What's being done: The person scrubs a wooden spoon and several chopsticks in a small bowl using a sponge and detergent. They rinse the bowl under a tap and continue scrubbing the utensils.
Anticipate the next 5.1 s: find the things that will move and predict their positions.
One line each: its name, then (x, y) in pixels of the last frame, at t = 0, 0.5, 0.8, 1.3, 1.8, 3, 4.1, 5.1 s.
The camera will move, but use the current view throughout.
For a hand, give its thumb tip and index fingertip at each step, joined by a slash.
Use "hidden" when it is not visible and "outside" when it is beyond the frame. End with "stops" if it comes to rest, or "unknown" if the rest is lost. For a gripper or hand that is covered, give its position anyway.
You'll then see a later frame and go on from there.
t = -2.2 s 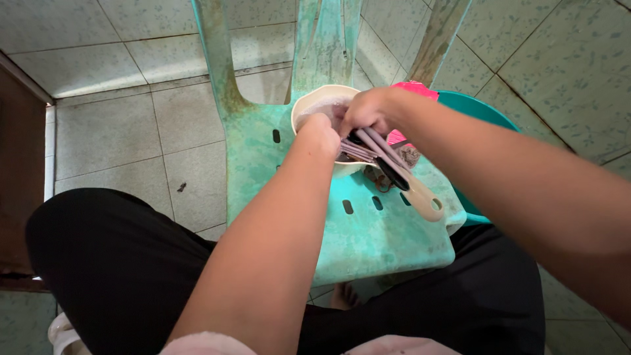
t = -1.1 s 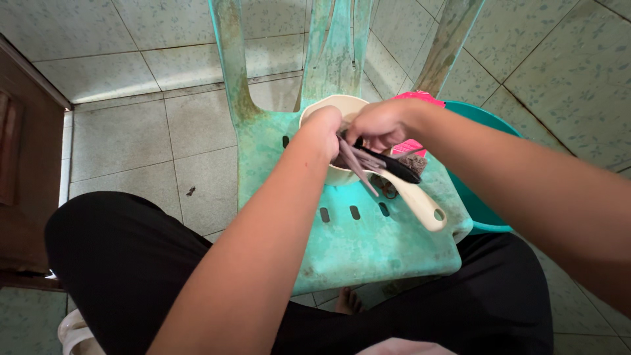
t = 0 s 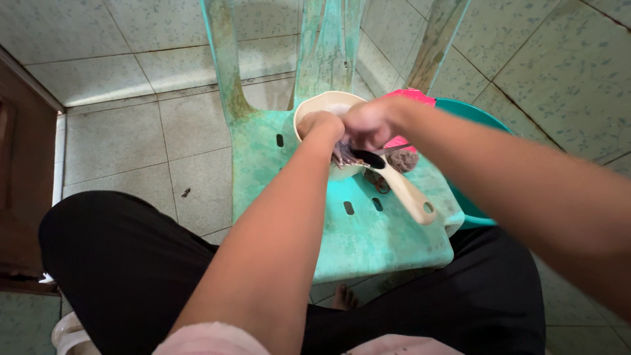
brown cloth scrubber: (402, 159) (402, 159) (402, 159) (374, 136) (346, 113) (342, 104) (328, 101) hidden
bunch of pink and black brushes: (350, 156) (351, 157) (344, 155) (352, 158) (342, 160) (325, 156) stops
left hand: (340, 128)/(330, 133) (348, 141)/(344, 132) (343, 136)/(341, 132) (347, 136)/(339, 125) (336, 130)/(331, 126) (343, 133)/(330, 121) (331, 79)/(338, 85) (336, 94)/(321, 106)
right hand: (346, 142)/(339, 144) (350, 150)/(341, 154) (391, 78)/(380, 83) (374, 179)/(367, 159) (350, 125)/(353, 110) (348, 100)/(339, 95) (333, 77)/(324, 76) (361, 91)/(352, 95)

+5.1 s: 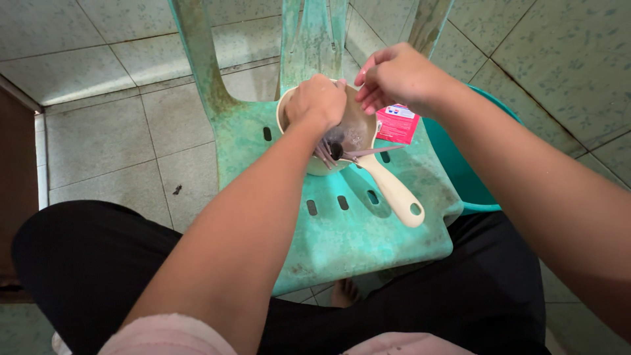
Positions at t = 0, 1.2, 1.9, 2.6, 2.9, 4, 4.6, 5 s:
brown cloth scrubber: hidden (337, 110) (326, 74) (352, 65) (337, 52) hidden (335, 72) (344, 55)
left hand: (343, 83)/(328, 95) (323, 128)/(323, 118) (316, 40)/(330, 51) (366, 43)/(366, 52) (357, 29)/(359, 57) (335, 88)/(328, 90) (344, 52)/(325, 63) (364, 41)/(363, 36)
right hand: (370, 79)/(360, 84) (341, 124)/(331, 113) (325, 50)/(324, 48) (363, 66)/(346, 63) (357, 74)/(345, 73) (328, 125)/(322, 121) (354, 56)/(335, 75) (356, 56)/(335, 68)

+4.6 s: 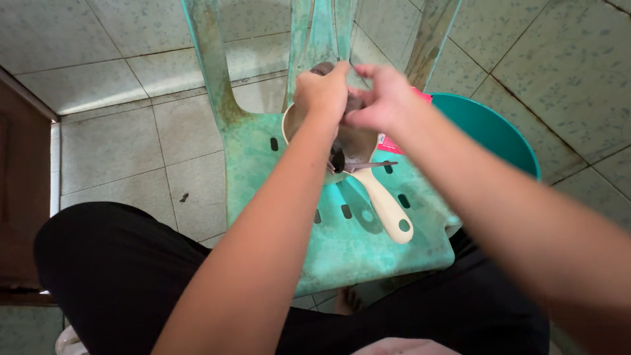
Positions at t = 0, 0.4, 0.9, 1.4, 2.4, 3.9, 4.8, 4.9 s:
brown cloth scrubber: (335, 83) (344, 67) (344, 66) (350, 98) (353, 110) hidden (356, 110) (352, 117)
left hand: (343, 65)/(325, 75) (363, 54)/(362, 50) (323, 33)/(343, 75) (329, 54)/(348, 72) (345, 76)/(343, 93) (365, 71)/(357, 99) (331, 107)/(328, 98) (336, 116)/(336, 112)
right hand: (353, 68)/(335, 86) (355, 68)/(335, 79) (357, 75)/(346, 88) (346, 60)/(344, 76) (342, 90)/(350, 93) (387, 60)/(364, 94) (357, 122)/(360, 110) (352, 139)/(345, 124)

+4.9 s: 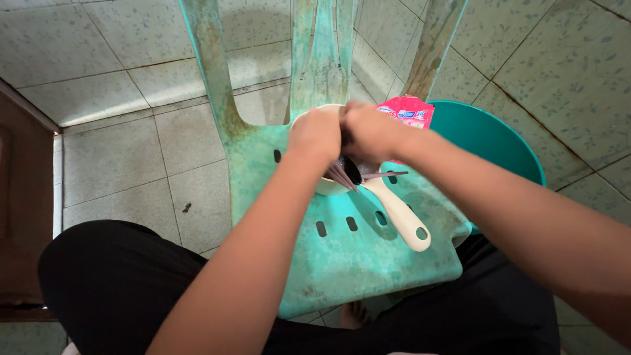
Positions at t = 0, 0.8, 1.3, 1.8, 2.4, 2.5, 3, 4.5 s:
brown cloth scrubber: (345, 128) (329, 99) (342, 87) (341, 107) (339, 127) (341, 123) (345, 104) (336, 120)
left hand: (329, 128)/(330, 124) (331, 80)/(322, 82) (363, 65)/(364, 86) (341, 53)/(355, 94) (331, 151)/(329, 138) (329, 165)/(325, 152) (328, 85)/(334, 101) (308, 101)/(331, 115)
right hand: (345, 150)/(339, 136) (356, 85)/(343, 92) (356, 88)/(348, 86) (358, 96)/(336, 104) (342, 147)/(344, 132) (339, 152)/(340, 147) (349, 81)/(342, 90) (328, 96)/(324, 105)

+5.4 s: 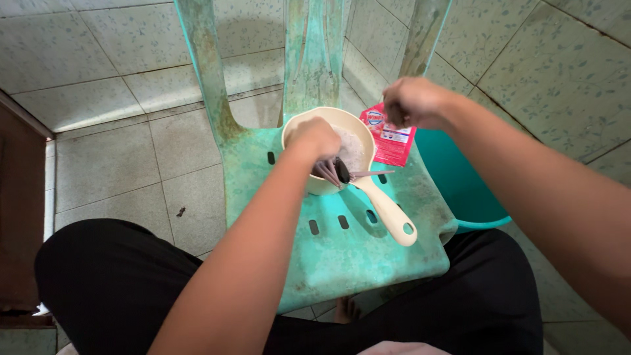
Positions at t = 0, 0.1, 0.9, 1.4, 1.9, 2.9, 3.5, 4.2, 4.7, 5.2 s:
brown cloth scrubber: (396, 112) (393, 110) hidden hidden (391, 127) stops
pink-handled brush: hidden hidden (363, 157) hidden hidden (418, 145) (407, 179) stops
pink-handled brush: hidden hidden hidden hidden hidden hidden (339, 136) hidden hidden (411, 117)
left hand: (333, 141)/(324, 138) (336, 149)/(324, 142) (328, 108)/(332, 105) (324, 123)/(323, 122) (332, 132)/(326, 130) (317, 134)/(311, 129) (335, 86)/(338, 83) (319, 151)/(321, 145) (320, 149)/(321, 143) (343, 152)/(334, 146)
right hand: (382, 98)/(381, 91) (381, 115)/(388, 95) (332, 130)/(344, 135) (334, 142)/(338, 141) (338, 159)/(332, 148) (394, 109)/(383, 97) (354, 92)/(350, 98) (330, 151)/(329, 141) (330, 150)/(324, 146) (369, 100)/(348, 86)

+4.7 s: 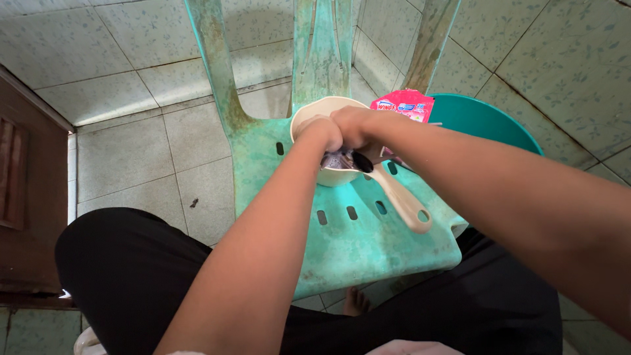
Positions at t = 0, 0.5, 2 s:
pink-handled brush: hidden (425, 108) (410, 188)
pink detergent sachet: (402, 113) (402, 113) (414, 108)
left hand: (330, 144)/(331, 138) (354, 146)/(345, 140) (338, 145)/(334, 145)
right hand: (340, 145)/(334, 141) (379, 92)/(357, 79) (445, 99)/(448, 96)

